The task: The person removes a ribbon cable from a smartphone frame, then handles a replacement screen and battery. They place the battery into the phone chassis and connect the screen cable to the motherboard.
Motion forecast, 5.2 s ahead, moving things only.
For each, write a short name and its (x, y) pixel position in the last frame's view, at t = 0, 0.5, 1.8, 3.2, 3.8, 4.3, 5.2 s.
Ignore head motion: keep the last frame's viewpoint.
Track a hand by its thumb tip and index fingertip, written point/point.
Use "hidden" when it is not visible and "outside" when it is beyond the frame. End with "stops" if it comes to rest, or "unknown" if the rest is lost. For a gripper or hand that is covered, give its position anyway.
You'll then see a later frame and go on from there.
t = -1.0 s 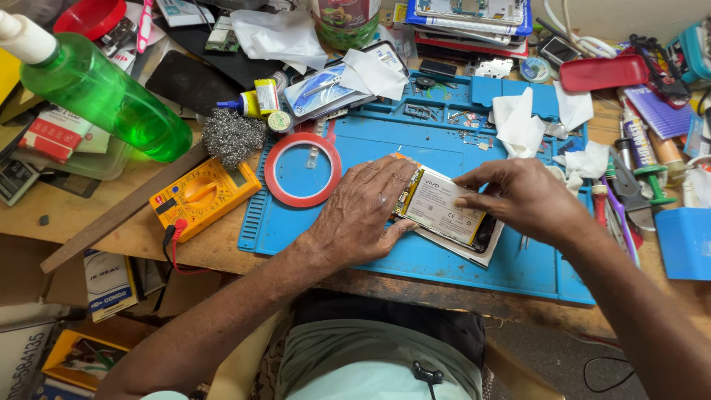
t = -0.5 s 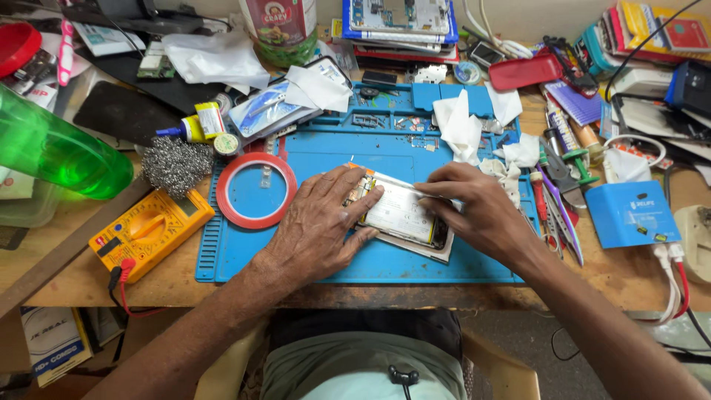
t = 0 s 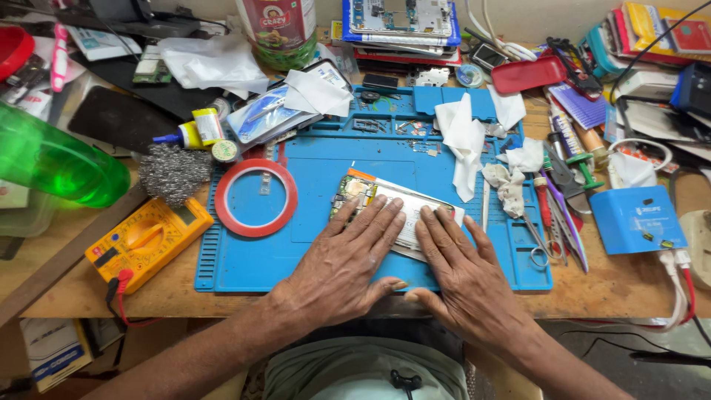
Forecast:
white phone battery: (409, 219) (390, 218) (385, 222) (382, 222) (384, 228) (383, 219) (386, 216)
opened smartphone chassis: (397, 217) (377, 216) (366, 213) (362, 214) (371, 224) (375, 217) (380, 213)
left hand: (404, 286)/(398, 215) (342, 226)/(348, 187) (341, 238)/(343, 200) (342, 237)/(343, 203) (345, 243)/(348, 203) (347, 243)/(356, 205) (343, 241)/(358, 217)
right hand: (415, 288)/(426, 228) (402, 211)/(390, 193) (387, 205)/(372, 193) (382, 214)/(368, 203) (387, 218)/(365, 206) (397, 240)/(388, 214) (405, 236)/(394, 214)

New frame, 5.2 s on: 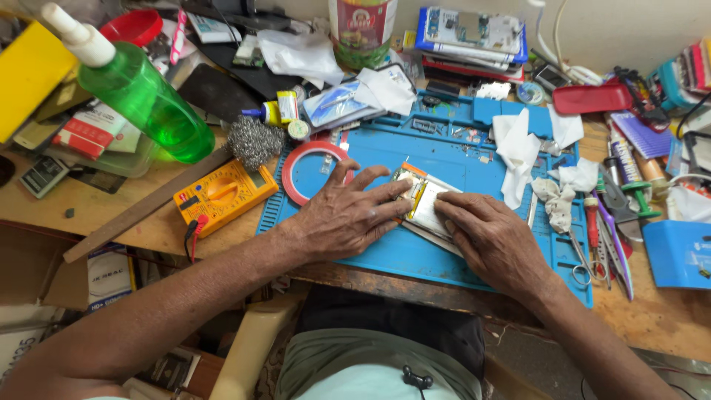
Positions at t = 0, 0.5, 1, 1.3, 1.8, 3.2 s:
white phone battery: (433, 209) (430, 217) (444, 223) (447, 231) (442, 219) hidden
opened smartphone chassis: (428, 206) (424, 210) (436, 220) (438, 229) (436, 218) (447, 164)
left hand: (390, 227)/(406, 207) (392, 227)/(411, 192) (392, 231)/(415, 182) (392, 224)/(419, 191) (391, 228)/(415, 187) (439, 197)/(450, 179)
right hand: (450, 230)/(441, 208) (427, 213)/(421, 188) (452, 259)/(460, 210) (449, 266)/(454, 215) (457, 241)/(451, 211) (623, 360)/(618, 360)

